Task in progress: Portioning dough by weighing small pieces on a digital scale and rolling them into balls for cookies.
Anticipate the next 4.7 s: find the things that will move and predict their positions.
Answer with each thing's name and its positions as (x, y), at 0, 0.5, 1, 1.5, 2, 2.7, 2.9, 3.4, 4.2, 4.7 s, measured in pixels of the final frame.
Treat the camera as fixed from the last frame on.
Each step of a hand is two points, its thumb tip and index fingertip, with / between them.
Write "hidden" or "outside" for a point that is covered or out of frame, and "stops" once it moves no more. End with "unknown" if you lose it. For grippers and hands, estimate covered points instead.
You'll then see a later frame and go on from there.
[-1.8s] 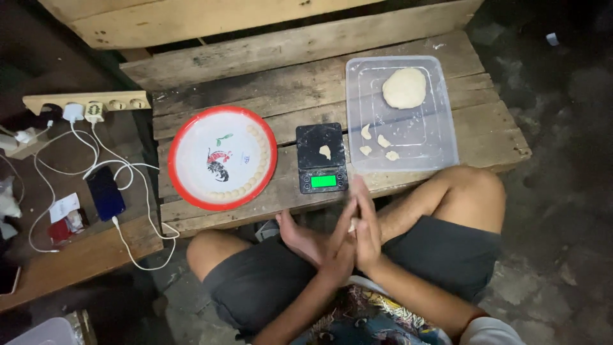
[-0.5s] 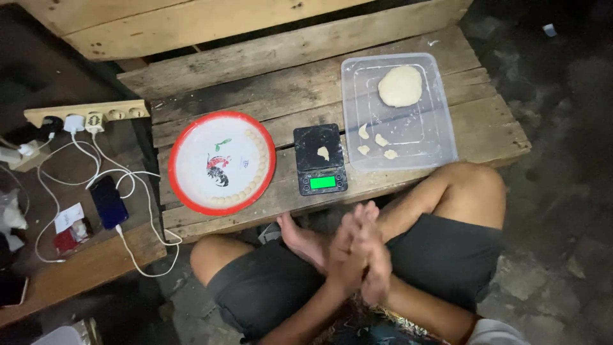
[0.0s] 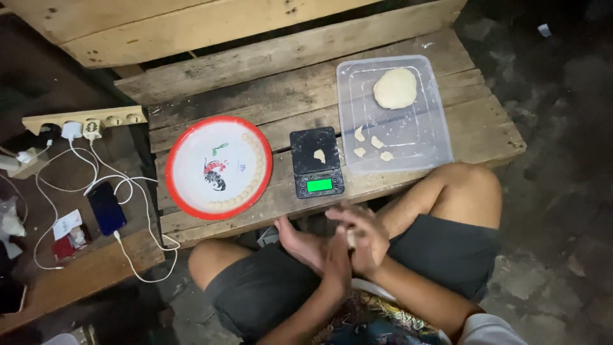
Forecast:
palm-sized dough lump: (351, 238) (345, 230) (352, 229) (359, 228) (337, 228) (327, 229) (319, 232) (312, 232) (292, 225) (292, 227)
left hand: (345, 242)/(346, 226) (347, 226)/(355, 208) (350, 222)/(342, 208) (367, 235)/(357, 206) (341, 236)/(336, 212) (335, 231)/(337, 224) (334, 226)/(331, 226) (326, 223)/(319, 225) (303, 215)/(298, 220) (303, 215)/(299, 224)
right hand: (346, 236)/(336, 223) (350, 241)/(342, 204) (360, 262)/(346, 214) (371, 219)/(367, 182) (340, 228)/(339, 221) (335, 232)/(334, 224) (330, 235)/(333, 230) (329, 238)/(331, 236) (338, 161)/(335, 165) (333, 172)/(337, 166)

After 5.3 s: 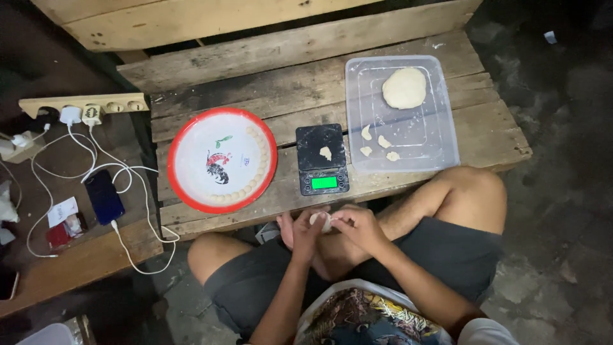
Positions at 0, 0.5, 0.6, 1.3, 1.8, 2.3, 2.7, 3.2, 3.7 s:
left hand: (322, 214)/(321, 212) (336, 224)/(324, 218) (336, 224)/(324, 218) (332, 219)/(320, 215) (330, 213)/(301, 205) (330, 217)/(325, 213) (338, 223)/(330, 214) stops
right hand: (331, 224)/(333, 221) (338, 221)/(335, 219) (336, 223)/(334, 221) (334, 153)/(334, 157) (332, 208)/(335, 201) (333, 229)/(331, 218) (339, 223)/(337, 223) (343, 164)/(344, 168) (339, 153)/(335, 147)

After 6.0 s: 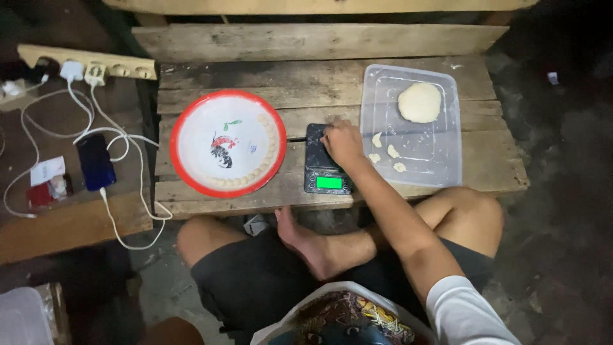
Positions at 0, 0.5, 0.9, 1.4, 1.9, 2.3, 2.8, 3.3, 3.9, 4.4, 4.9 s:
palm-sized dough lump: hidden (299, 229) (319, 226) (318, 226) (320, 227) (319, 226) (319, 226) (322, 232) (325, 240) (344, 233) (348, 237)
small dough piece: (337, 156) (337, 156) (337, 156) (337, 156) (332, 161) (383, 168) (378, 174) (388, 175) stops
right hand: (324, 137)/(327, 135) (329, 211)/(328, 209) (332, 228)/(330, 228) (343, 189)/(342, 188) (332, 166)/(334, 161) (383, 172)/(384, 170) (382, 173)/(382, 173) (314, 241)/(316, 214) (319, 250)/(322, 227) (333, 229)/(336, 224) (335, 238)/(334, 231)

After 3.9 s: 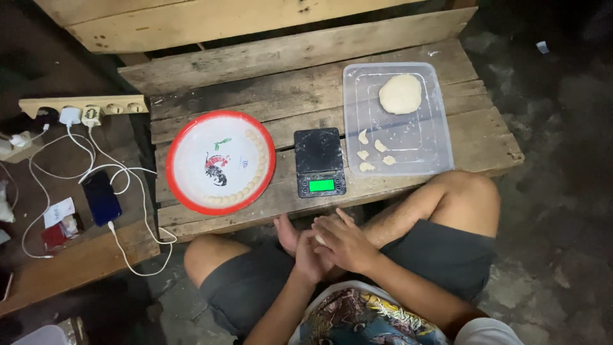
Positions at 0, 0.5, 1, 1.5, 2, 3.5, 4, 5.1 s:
palm-sized dough lump: (319, 239) (335, 229) (339, 232) (327, 234) (324, 223) (332, 230) (334, 231) (335, 224)
left hand: (316, 224)/(327, 218) (315, 217)/(331, 223) (308, 219)/(329, 217) (326, 236)/(319, 214) (324, 223)/(325, 223) (340, 236)/(332, 232) (342, 239)/(334, 233) (336, 228)/(334, 231)
right hand: (314, 249)/(314, 225) (323, 227)/(326, 221) (325, 235)/(325, 228) (323, 246)/(321, 226) (325, 234)/(321, 216) (337, 226)/(337, 226) (340, 229)/(342, 228) (344, 212)/(342, 210)

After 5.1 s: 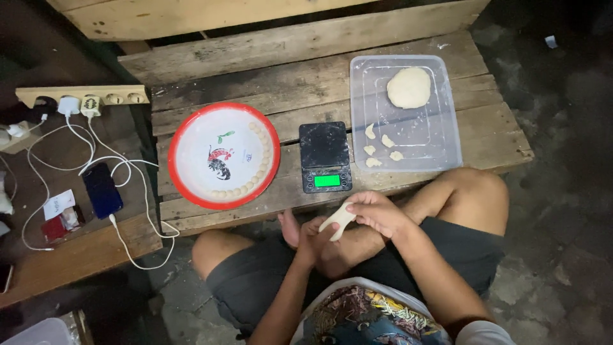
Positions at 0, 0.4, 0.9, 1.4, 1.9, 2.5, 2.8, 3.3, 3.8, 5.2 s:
small crescent dough piece: hidden (341, 150) (318, 149) stops
left hand: (339, 224)/(337, 227) (336, 221)/(334, 222) (339, 224)/(335, 225) (324, 219)/(331, 222) (337, 223)/(334, 229) (341, 220)/(334, 221) (335, 219)/(335, 223) (337, 220)/(335, 221) (333, 220)/(330, 213) (342, 223)/(339, 226)
right hand: (347, 208)/(345, 206) (340, 158)/(341, 153) (324, 144)/(327, 142) (332, 211)/(325, 205) (339, 221)/(337, 218) (343, 222)/(341, 221) (356, 185)/(354, 186) (323, 146)/(324, 145) (339, 224)/(331, 213) (316, 154)/(319, 147)

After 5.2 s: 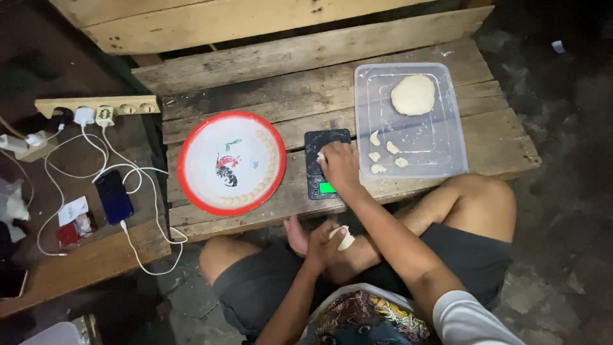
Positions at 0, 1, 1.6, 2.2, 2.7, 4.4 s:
palm-sized dough lump: (343, 238) (337, 232) (328, 241) (337, 237) (345, 233) (339, 228)
small crescent dough piece: (321, 156) (405, 148) stops
left hand: (345, 230)/(342, 233) (335, 225)/(331, 219) (320, 227)/(339, 218) (316, 236)/(317, 209) (336, 217)/(321, 207) (331, 224)/(323, 218)
right hand: (319, 161)/(323, 154) (406, 151)/(419, 147) (321, 255)/(318, 219) (329, 235)/(332, 204) (350, 221)/(342, 204) (334, 224)/(336, 209)

